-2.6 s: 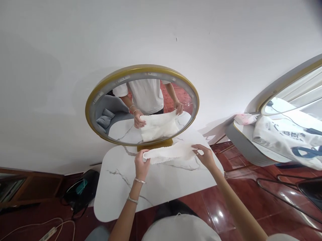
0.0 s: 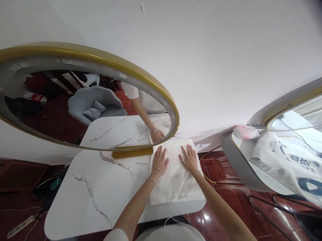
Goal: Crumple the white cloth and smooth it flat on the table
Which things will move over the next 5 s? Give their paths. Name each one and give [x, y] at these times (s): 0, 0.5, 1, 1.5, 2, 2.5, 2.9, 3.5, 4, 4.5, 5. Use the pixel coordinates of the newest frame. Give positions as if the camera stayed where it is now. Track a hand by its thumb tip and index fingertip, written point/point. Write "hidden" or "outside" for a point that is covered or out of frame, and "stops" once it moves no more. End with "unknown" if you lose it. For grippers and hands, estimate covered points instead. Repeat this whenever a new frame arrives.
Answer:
white cloth with scalloped edges: [176, 172] [176, 165] [177, 166] [176, 184] [177, 188] [176, 174] [173, 183] [146, 192] [132, 193] [139, 193] [113, 199]
left hand: [167, 158]/[166, 149] [170, 145]/[168, 139] [171, 148]/[167, 139] [170, 168]/[170, 158] [176, 207]/[172, 188] [173, 178]/[170, 165] [170, 190]/[167, 175] [141, 199]/[140, 184] [128, 200]/[126, 186] [134, 202]/[132, 187] [107, 211]/[107, 195]
right hand: [180, 155]/[182, 146] [175, 144]/[175, 137] [174, 146]/[175, 138] [176, 164]/[178, 153] [183, 192]/[184, 180] [180, 159]/[182, 149] [178, 166]/[181, 156] [150, 173]/[152, 162] [139, 175]/[140, 164] [146, 175]/[148, 165] [121, 186]/[122, 173]

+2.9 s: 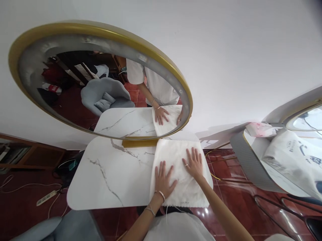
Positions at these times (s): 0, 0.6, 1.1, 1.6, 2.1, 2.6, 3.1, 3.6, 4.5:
white cloth with scalloped edges: [179, 174] [153, 179] [140, 179] [146, 180] [123, 183] [111, 181] [105, 168] [107, 160] [102, 186]
left hand: [176, 180]/[173, 166] [148, 185]/[147, 172] [136, 185]/[135, 172] [141, 187]/[140, 173] [117, 192]/[117, 179] [104, 188]/[104, 176] [99, 168]/[99, 159] [104, 144]/[102, 138] [89, 190]/[88, 181]
right hand: [184, 159]/[188, 149] [157, 163]/[159, 153] [147, 163]/[148, 154] [153, 165]/[155, 155] [130, 172]/[131, 161] [115, 170]/[119, 159] [109, 158]/[113, 147] [111, 146]/[116, 138] [104, 179]/[101, 169]

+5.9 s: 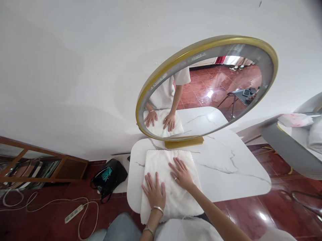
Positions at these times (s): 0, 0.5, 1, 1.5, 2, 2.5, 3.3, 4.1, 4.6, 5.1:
white cloth with scalloped edges: [170, 185] [183, 182] [187, 182] [186, 181] [181, 173] [168, 118] [167, 115] [166, 113] [168, 103] [175, 102]
left hand: [159, 183]/[156, 173] [173, 181]/[169, 171] [170, 170]/[169, 166] [165, 160]/[169, 158] [153, 156]/[158, 152] [141, 115]/[132, 106] [150, 113]/[142, 99] [147, 94]/[148, 93] [140, 84]/[139, 74] [152, 90]/[147, 76]
right hand: [172, 172]/[168, 164] [185, 170]/[181, 161] [201, 164]/[198, 159] [205, 160]/[202, 155] [203, 152]/[197, 147] [195, 111]/[200, 104] [172, 111]/[177, 96] [176, 104]/[169, 100] unknown

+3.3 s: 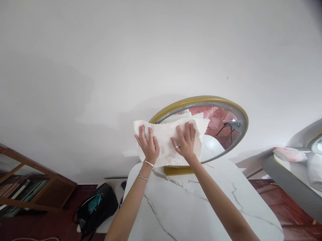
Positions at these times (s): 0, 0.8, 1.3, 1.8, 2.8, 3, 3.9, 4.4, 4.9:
white cloth with scalloped edges: [169, 141] [168, 140] [170, 133] [175, 132] [206, 123] [216, 123] [208, 160] [205, 167] [209, 158]
left hand: [155, 138]/[150, 127] [154, 124]/[155, 123] [151, 118]/[151, 112] [158, 123]/[156, 112] [205, 109]/[210, 100] [222, 111]/[232, 99] [203, 160]/[211, 158] unknown
right hand: [173, 138]/[177, 127] [176, 133]/[171, 129] unknown

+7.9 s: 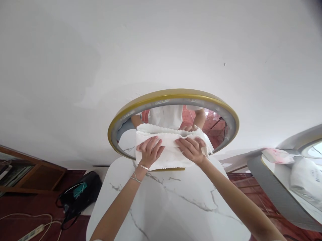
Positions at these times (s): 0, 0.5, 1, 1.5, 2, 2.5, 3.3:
white cloth with scalloped edges: [170, 149] [170, 145] [166, 144] [158, 151] [153, 167] [145, 149] [141, 162]
left hand: [164, 146]/[162, 140] [160, 139]/[162, 134] [169, 154]/[165, 146] [150, 159]/[156, 153] [142, 169]/[143, 164] unknown
right hand: [179, 145]/[174, 143] [182, 134]/[175, 134] [170, 132]/[158, 130] [160, 150]/[151, 147] unknown

